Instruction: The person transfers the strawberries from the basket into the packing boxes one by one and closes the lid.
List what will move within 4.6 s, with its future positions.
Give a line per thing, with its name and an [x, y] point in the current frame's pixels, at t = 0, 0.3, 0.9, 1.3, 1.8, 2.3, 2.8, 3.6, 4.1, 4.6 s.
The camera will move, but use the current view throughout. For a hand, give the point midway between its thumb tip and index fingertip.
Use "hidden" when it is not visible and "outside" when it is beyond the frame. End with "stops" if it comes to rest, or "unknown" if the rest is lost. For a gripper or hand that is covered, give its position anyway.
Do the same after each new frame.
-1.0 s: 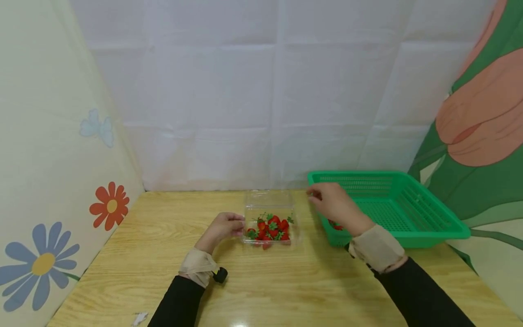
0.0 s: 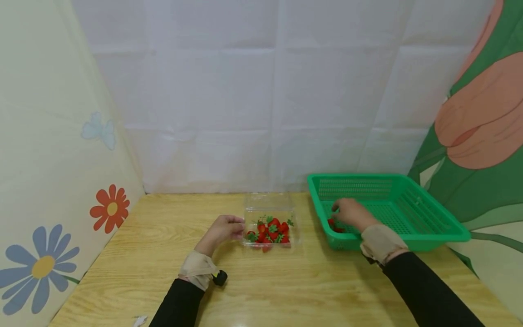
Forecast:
red strawberry: [331, 223] [331, 223] hidden hidden hidden [331, 217] [327, 202] [274, 223] [264, 230] [264, 229]
right hand: [344, 215] [341, 217] [341, 223] [342, 226] [345, 226] [344, 218] [338, 205] [283, 225] [275, 235] [274, 231]

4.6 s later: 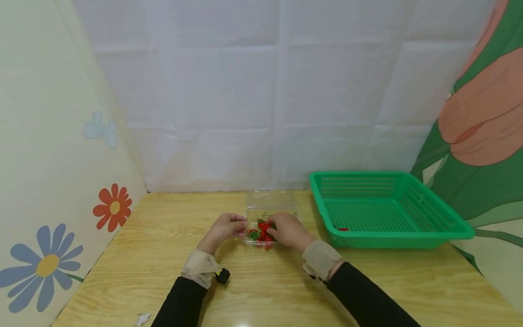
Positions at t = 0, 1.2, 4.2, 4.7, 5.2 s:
red strawberry: [343, 229] [343, 229] [345, 223] [341, 206] [305, 206]
right hand: [276, 230] [296, 210] [356, 224] [349, 210] [313, 210]

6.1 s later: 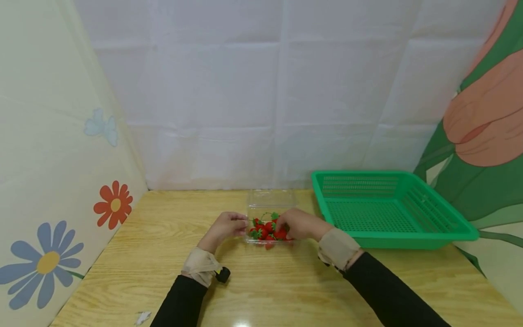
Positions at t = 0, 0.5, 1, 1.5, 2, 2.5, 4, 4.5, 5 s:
right hand: [294, 236] [291, 241] [291, 241] [290, 241] [308, 215] [350, 211] unknown

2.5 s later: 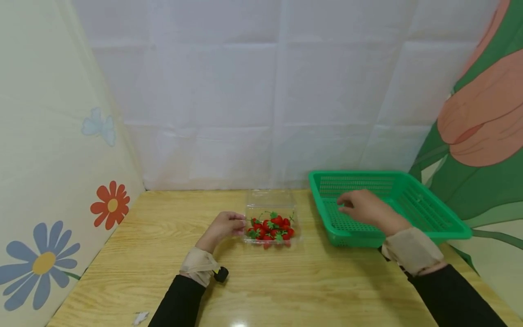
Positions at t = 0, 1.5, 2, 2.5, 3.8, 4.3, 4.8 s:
red strawberry: hidden hidden hidden hidden [289, 216] [283, 223] [281, 223]

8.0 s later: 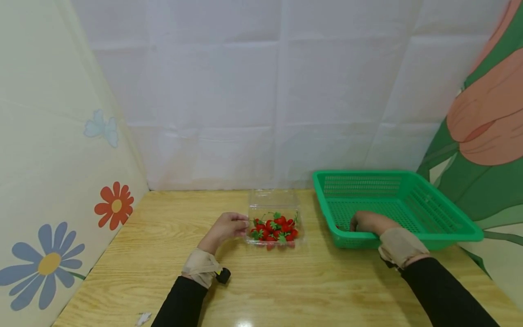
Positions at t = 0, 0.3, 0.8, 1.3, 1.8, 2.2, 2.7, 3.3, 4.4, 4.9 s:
red strawberry: hidden hidden hidden [351, 228] [350, 215] [331, 203] [293, 217] [277, 226] [274, 228] [275, 231]

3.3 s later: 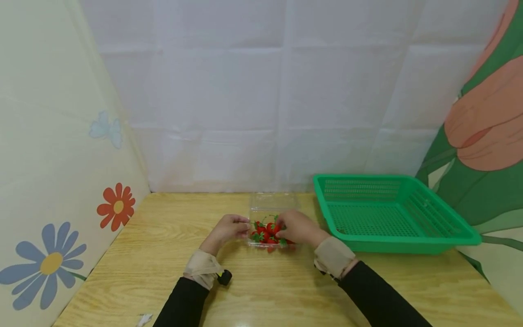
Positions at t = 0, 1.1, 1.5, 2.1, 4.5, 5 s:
right hand: [287, 235] [285, 237] [292, 224] [329, 206] [352, 234] [347, 227]

